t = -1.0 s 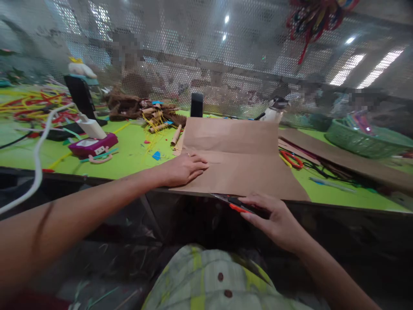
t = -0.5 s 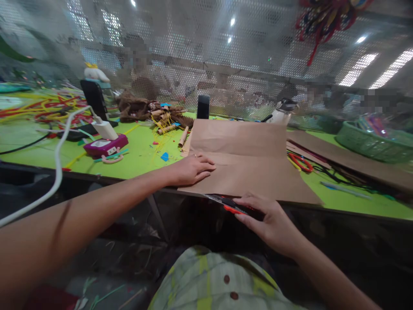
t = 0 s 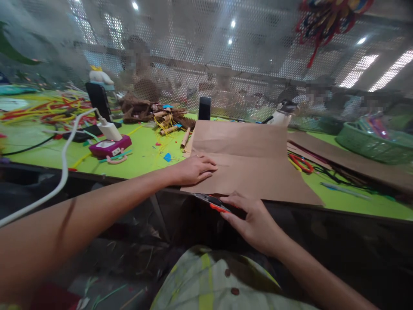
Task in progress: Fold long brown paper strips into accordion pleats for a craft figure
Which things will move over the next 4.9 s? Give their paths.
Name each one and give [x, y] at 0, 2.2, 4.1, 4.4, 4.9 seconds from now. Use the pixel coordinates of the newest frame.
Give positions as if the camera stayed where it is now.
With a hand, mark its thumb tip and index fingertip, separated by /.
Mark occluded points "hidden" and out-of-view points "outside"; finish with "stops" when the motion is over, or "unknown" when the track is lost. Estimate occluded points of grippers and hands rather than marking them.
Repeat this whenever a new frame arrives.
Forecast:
long brown paper strip: [248, 183] [239, 181] hidden [223, 169] [223, 169]
large brown paper sheet: [241, 143] [229, 140] hidden hidden [332, 131]
red and black utility knife: [213, 202] [236, 129] hidden hidden hidden
left hand: [212, 175]/[219, 171] [207, 172]/[211, 159] unknown
right hand: [226, 214]/[217, 205] [249, 131]/[248, 128] unknown

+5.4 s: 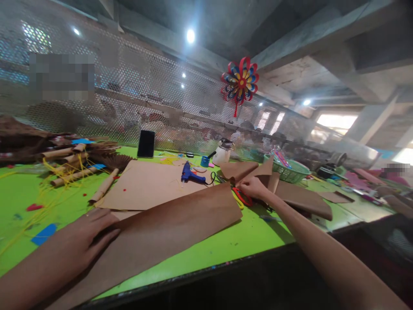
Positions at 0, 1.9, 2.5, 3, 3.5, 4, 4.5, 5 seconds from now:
long brown paper strip: [165, 234] [178, 255] [174, 292] [181, 290] [191, 282] [188, 267] [186, 250] [186, 253]
left hand: [118, 231]/[121, 231] [94, 235]/[102, 245] [184, 225]/[188, 205] [184, 225]/[191, 218] [182, 211]/[185, 210] [182, 200]/[186, 194] [179, 200]/[185, 193] [179, 203]/[182, 200]
right hand: [242, 185]/[240, 189] [246, 198]/[238, 202] [226, 201]/[221, 209] [228, 193]/[208, 196] [209, 204]/[203, 201] [196, 197]/[196, 198] [195, 197]/[194, 192] [196, 203]/[193, 202]

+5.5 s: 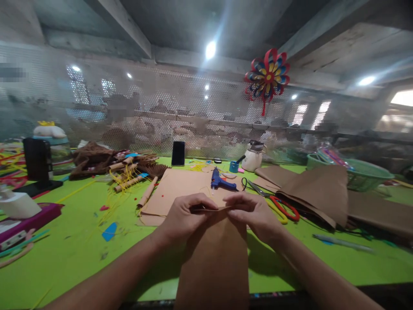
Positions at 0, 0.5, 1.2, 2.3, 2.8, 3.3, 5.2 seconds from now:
long brown paper strip: [216, 261] [216, 259] [212, 262] [211, 265] [211, 262] [215, 245] [221, 265]
yellow-handled scissors: [272, 207] [272, 207] [272, 200] [394, 247] [354, 208] hidden [269, 184]
left hand: [219, 213]/[218, 213] [211, 210]/[214, 200] [207, 211]/[211, 203] [209, 212]/[210, 204] [208, 212]/[211, 206] [209, 215]/[212, 209] unknown
right hand: [231, 214]/[227, 205] [242, 191]/[238, 195] [273, 200]/[273, 192] [391, 244]/[387, 238] [353, 203]/[347, 199] unknown

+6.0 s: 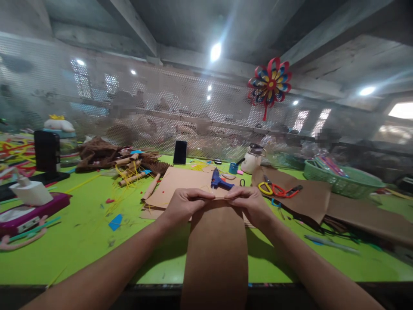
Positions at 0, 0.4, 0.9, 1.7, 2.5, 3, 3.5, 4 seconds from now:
long brown paper strip: [217, 256] [221, 256] [221, 257] [222, 258] [224, 265] [225, 258] [233, 263] [231, 262]
left hand: [210, 202]/[214, 198] [211, 202]/[215, 201] [205, 196]/[212, 200] [218, 209]/[211, 221] [223, 210]/[208, 218] [225, 203]/[213, 212] stops
right hand: [230, 202]/[230, 199] [231, 201]/[232, 197] [228, 203]/[227, 202] [226, 209]/[223, 209] [236, 199]/[227, 199] [231, 199]/[235, 206] [229, 205]/[231, 210] [229, 203]/[236, 213]

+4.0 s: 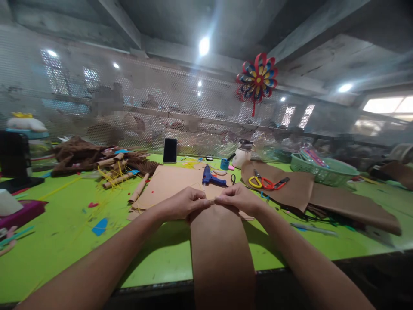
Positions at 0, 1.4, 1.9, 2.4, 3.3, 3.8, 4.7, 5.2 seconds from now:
long brown paper strip: [221, 257] [215, 242] [217, 255] [215, 264] [219, 286] [223, 284] [215, 277] [218, 273]
left hand: [213, 201]/[201, 212] [207, 198]/[197, 207] [208, 198]/[203, 206] [209, 203]/[198, 210] [205, 205]/[193, 213] [207, 204]/[195, 211] [207, 200]/[197, 208] [198, 198]/[190, 207]
right hand: [218, 199]/[226, 208] [224, 198]/[226, 205] [211, 200]/[214, 202] [208, 204]/[211, 208] [213, 210]/[209, 205] [213, 200]/[215, 201] [215, 196]/[218, 200] [220, 190]/[223, 196]

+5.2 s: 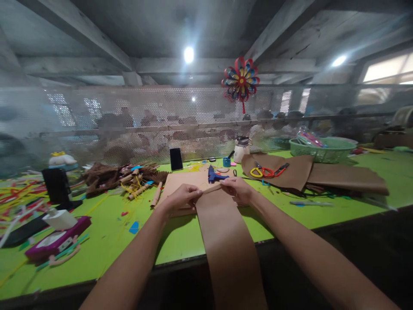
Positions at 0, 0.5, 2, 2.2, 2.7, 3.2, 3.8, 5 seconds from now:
long brown paper strip: [229, 246] [233, 248] [226, 245] [222, 244] [214, 245] [221, 233] [211, 213] [233, 220]
left hand: [204, 193]/[200, 202] [206, 195]/[200, 202] [208, 195]/[208, 195] [205, 192]/[206, 193] [213, 198]/[217, 194] [201, 181]/[204, 190] [205, 193]/[201, 200] [201, 188]/[200, 192]
right hand: [221, 184]/[225, 189] [217, 191]/[220, 191] [216, 192]/[216, 190] [221, 183]/[221, 186] [217, 195]/[212, 193] [207, 199]/[208, 200] [210, 193]/[210, 195] [213, 190]/[209, 188]

